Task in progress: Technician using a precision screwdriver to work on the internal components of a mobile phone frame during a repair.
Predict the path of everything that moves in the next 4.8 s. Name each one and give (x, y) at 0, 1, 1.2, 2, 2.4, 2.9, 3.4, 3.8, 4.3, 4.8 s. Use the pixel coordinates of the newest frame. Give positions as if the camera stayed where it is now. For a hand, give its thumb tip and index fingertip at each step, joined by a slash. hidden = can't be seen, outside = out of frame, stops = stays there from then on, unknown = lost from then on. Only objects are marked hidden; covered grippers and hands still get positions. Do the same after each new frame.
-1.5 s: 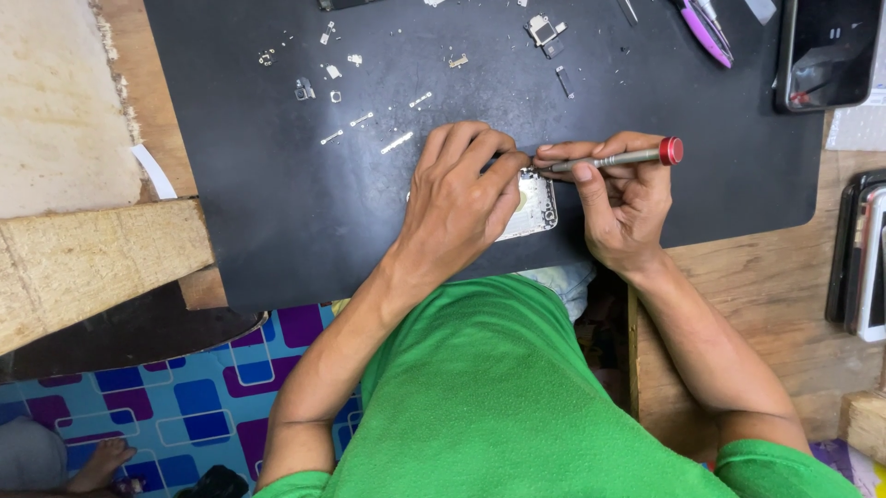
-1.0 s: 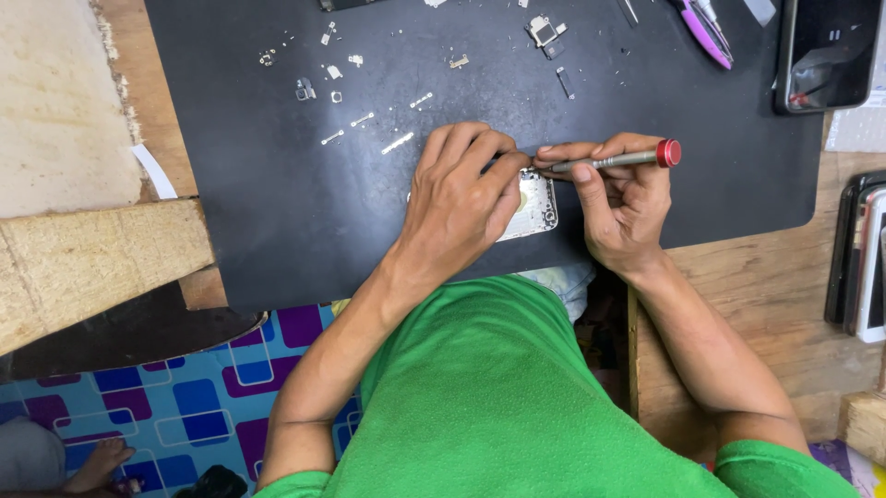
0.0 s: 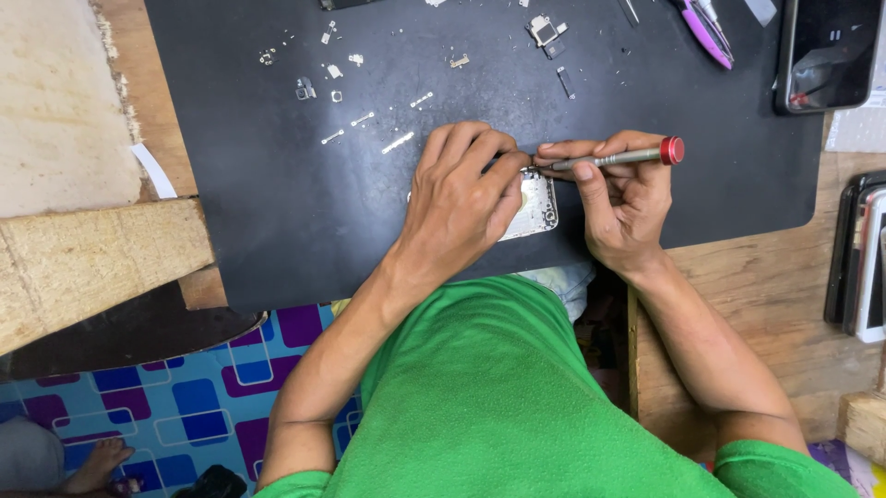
precision screwdriver with red cap: (613, 159) (619, 159) (620, 160) (621, 164) (619, 163) (620, 164) (619, 164) (616, 166) (632, 162) (647, 164)
right hand: (583, 163)/(599, 151) (588, 164)/(605, 151) (589, 164)/(607, 151) (591, 166)/(608, 156) (588, 165)/(605, 155) (590, 167)/(605, 158) (586, 167)/(604, 157) (586, 168)/(604, 160) (601, 162)/(617, 158) (620, 160)/(643, 157)

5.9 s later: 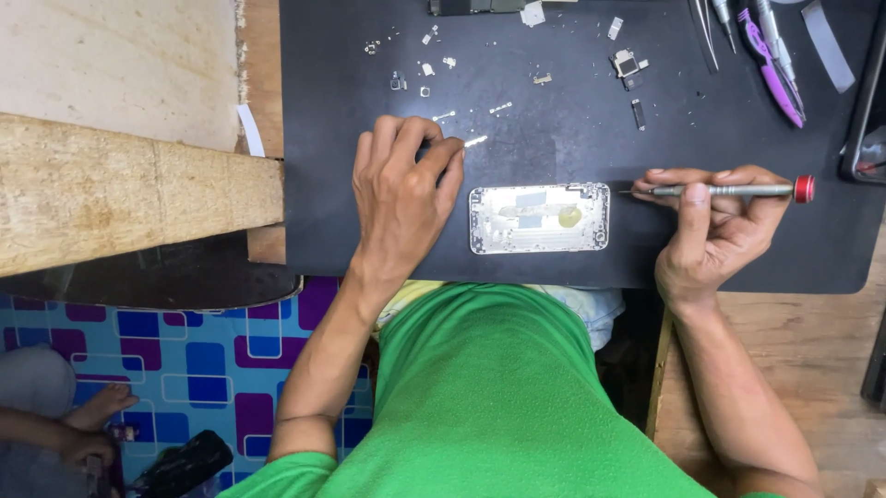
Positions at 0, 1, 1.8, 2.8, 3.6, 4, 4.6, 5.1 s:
precision screwdriver with red cap: (723, 190) (729, 196) (686, 239) (633, 204) stops
thin silver metal bracket strip: (472, 141) hidden (613, 208) (577, 186) stops
left hand: (458, 145)/(457, 147) (500, 227)/(502, 225) (612, 202)/(608, 213) (558, 183)/(560, 178) (557, 181)/(556, 183) stops
right hand: (701, 183)/(724, 185) (693, 198)/(688, 195) (637, 219)/(635, 202) (606, 189)/(602, 186) stops

